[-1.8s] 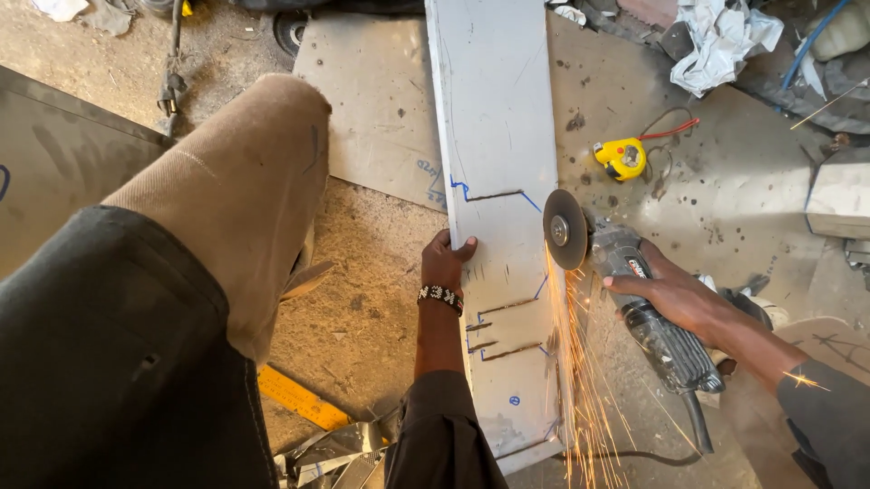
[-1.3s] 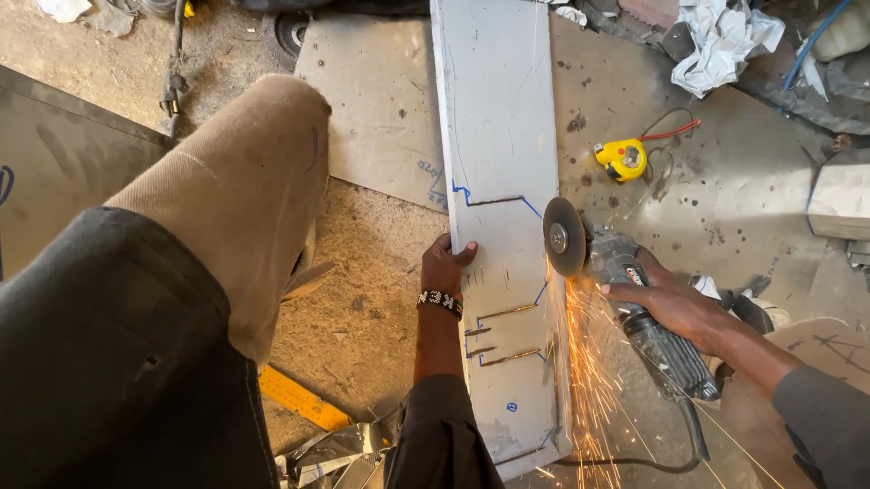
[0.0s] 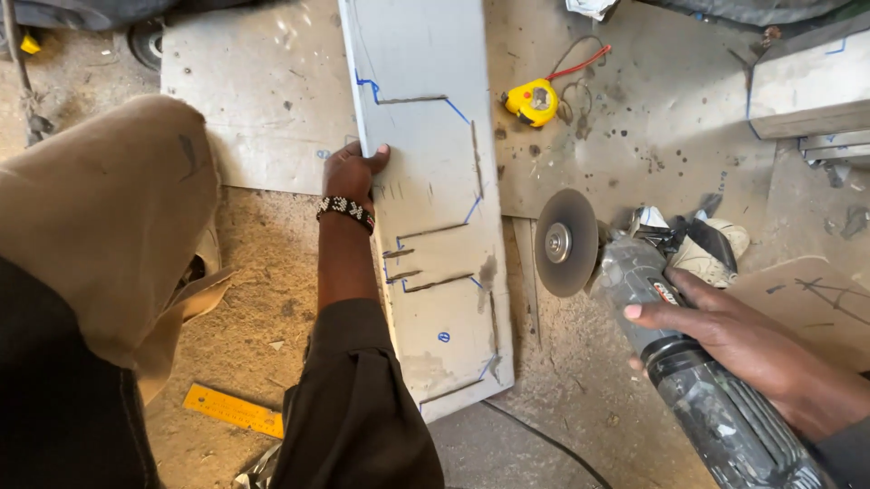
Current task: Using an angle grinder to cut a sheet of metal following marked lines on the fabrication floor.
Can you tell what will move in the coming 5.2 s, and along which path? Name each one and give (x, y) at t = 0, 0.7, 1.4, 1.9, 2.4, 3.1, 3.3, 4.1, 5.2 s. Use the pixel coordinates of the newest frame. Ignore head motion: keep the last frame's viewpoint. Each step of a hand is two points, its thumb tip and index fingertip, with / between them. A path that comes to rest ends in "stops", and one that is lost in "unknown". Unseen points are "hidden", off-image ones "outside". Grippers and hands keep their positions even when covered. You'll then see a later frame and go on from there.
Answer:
marked metal sheet: (427, 143) (461, 121) (489, 161) (492, 113) (498, 118) (515, 125) (516, 123) (517, 125) (523, 126)
angle grinder: (673, 346) (671, 295) (791, 303) (807, 314) (753, 290) (755, 278) (753, 276) (743, 268) (757, 250)
left hand: (382, 151)/(378, 142) (416, 116)/(402, 86) (500, 121)/(504, 110) (499, 106)/(518, 82) (490, 109)/(502, 91) (504, 118)/(506, 114) (504, 114)/(506, 112) (505, 116)/(511, 110) (508, 114)/(516, 118)
right hand: (642, 316)/(671, 278) (651, 276)/(684, 232) (748, 281)/(786, 222) (767, 283)/(792, 201) (730, 263)/(731, 185) (727, 244)/(756, 159) (728, 245)/(765, 167) (715, 237)/(737, 161) (731, 221)/(767, 138)

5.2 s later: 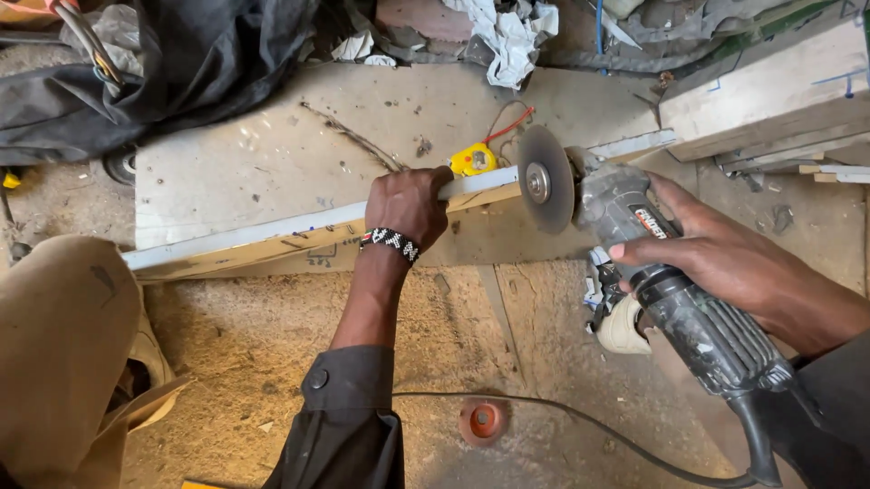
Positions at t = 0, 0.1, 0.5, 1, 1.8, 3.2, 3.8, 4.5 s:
marked metal sheet: (449, 197) (449, 197) (450, 196) (453, 196) (454, 195) (451, 190) (453, 189) (428, 278)
angle grinder: (658, 274) (657, 274) (653, 274) (652, 264) (646, 260) (646, 273) (651, 274) (657, 301)
left hand: (433, 190)/(441, 191) (431, 189)/(439, 196) (432, 190)/(437, 195) (433, 199)/(444, 193) (433, 194)/(445, 194) (435, 189)/(441, 182) (439, 188)/(444, 178) (437, 236)/(429, 214)
right hand: (623, 254)/(642, 176) (622, 253)/(640, 175) (620, 254)/(644, 179) (612, 243)/(648, 175) (613, 245)/(610, 174) (614, 255)/(625, 184) (616, 255)/(634, 180) (624, 276)/(627, 211)

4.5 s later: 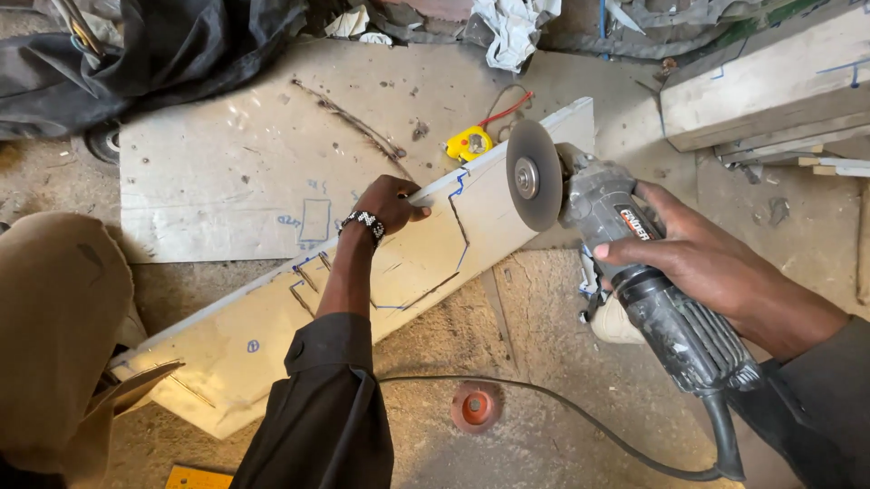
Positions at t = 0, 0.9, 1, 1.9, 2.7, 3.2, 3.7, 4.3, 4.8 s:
angle grinder: (640, 277) (585, 308) (577, 312) (543, 300) (544, 303) (541, 302) (527, 296) (530, 290) (534, 284)
left hand: (424, 216)/(416, 193) (376, 220)/(369, 209) (379, 224)/(370, 214) (385, 245)/(367, 224) (387, 241)/(371, 224) (389, 241)/(373, 224) (392, 240)/(374, 221) stops
right hand: (609, 252)/(613, 188) (551, 302)/(563, 243) (544, 307)/(562, 245) (515, 294)/(505, 248) (508, 301)/(525, 248) (511, 298)/(508, 249) (465, 300)/(503, 239) (502, 282)/(493, 246) (505, 276)/(529, 227)

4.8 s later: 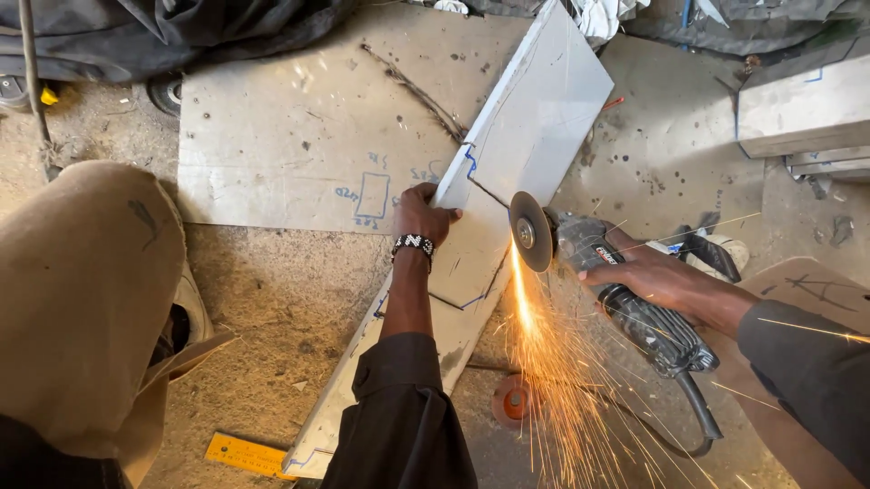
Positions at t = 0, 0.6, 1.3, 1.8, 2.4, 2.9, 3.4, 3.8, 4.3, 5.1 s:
marked metal sheet: (472, 239) (471, 241) (468, 244) (465, 244) (466, 244) (465, 248) (466, 246) (463, 247) (459, 248) (452, 234)
left hand: (458, 214)/(441, 194) (457, 213)/(443, 195) (456, 212)/(443, 196) (455, 209)/(440, 194) (454, 210)/(440, 194) (451, 213)/(437, 199) (451, 214)/(440, 203) (447, 218)/(435, 206) (442, 219)/(432, 210) (422, 207)/(414, 200)
right hand: (590, 280)/(616, 226) (583, 262)/(576, 221) (585, 273)/(603, 222) (566, 281)/(598, 222) (574, 280)/(606, 223) (586, 279)/(587, 223) (584, 278)/(585, 229) (575, 268)/(602, 204) (585, 283)/(595, 221) (590, 274)/(594, 216)

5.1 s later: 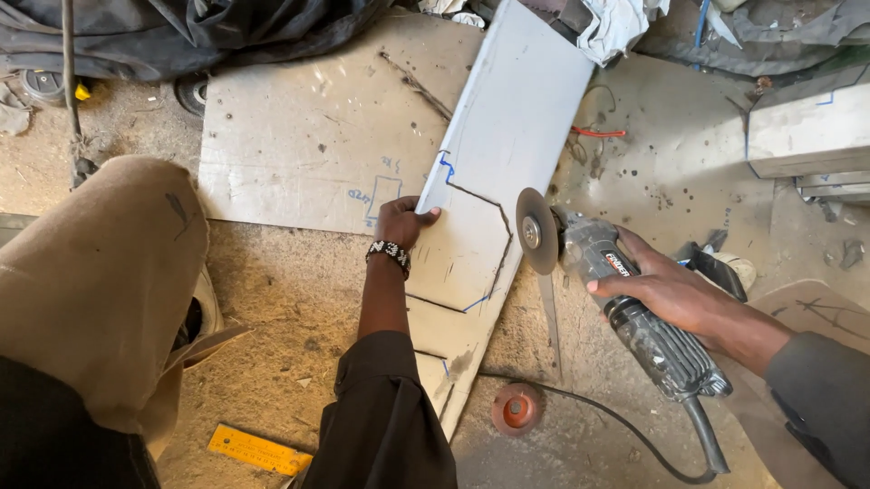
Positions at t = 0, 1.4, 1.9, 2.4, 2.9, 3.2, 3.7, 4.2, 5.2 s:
marked metal sheet: (462, 242) (444, 237) (539, 135) (541, 179) (547, 184) stops
angle grinder: (623, 304) (687, 363) (735, 317) (655, 355) (631, 403) (635, 388) (631, 385) stops
left hand: (434, 214)/(426, 207) (402, 216)/(395, 200) (526, 69)/(518, 63) (451, 272)/(428, 270) (465, 269)/(446, 265) (468, 268)/(448, 263) stops
right hand: (597, 288)/(604, 230) (658, 315)/(657, 255) (689, 289)/(686, 229) (639, 330)/(644, 287) (609, 386)/(608, 334) (612, 370)/(614, 320) (591, 376)/(619, 321) (595, 374)/(624, 324) (583, 353)/(621, 317)

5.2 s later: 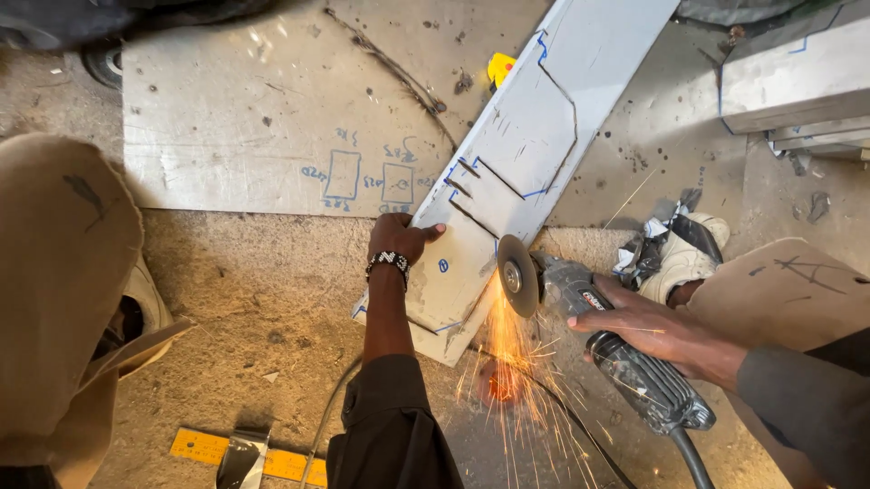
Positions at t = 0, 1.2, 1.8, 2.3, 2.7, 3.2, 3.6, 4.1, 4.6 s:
angle grinder: (604, 341) (599, 325) (599, 311) (598, 330) (591, 329) stops
right hand: (559, 315)/(595, 278) (548, 312)/(589, 266) (573, 291)/(578, 268) (573, 313)/(590, 281) (567, 310)/(588, 274) (572, 312)/(585, 276) (567, 309)/(594, 274) stops

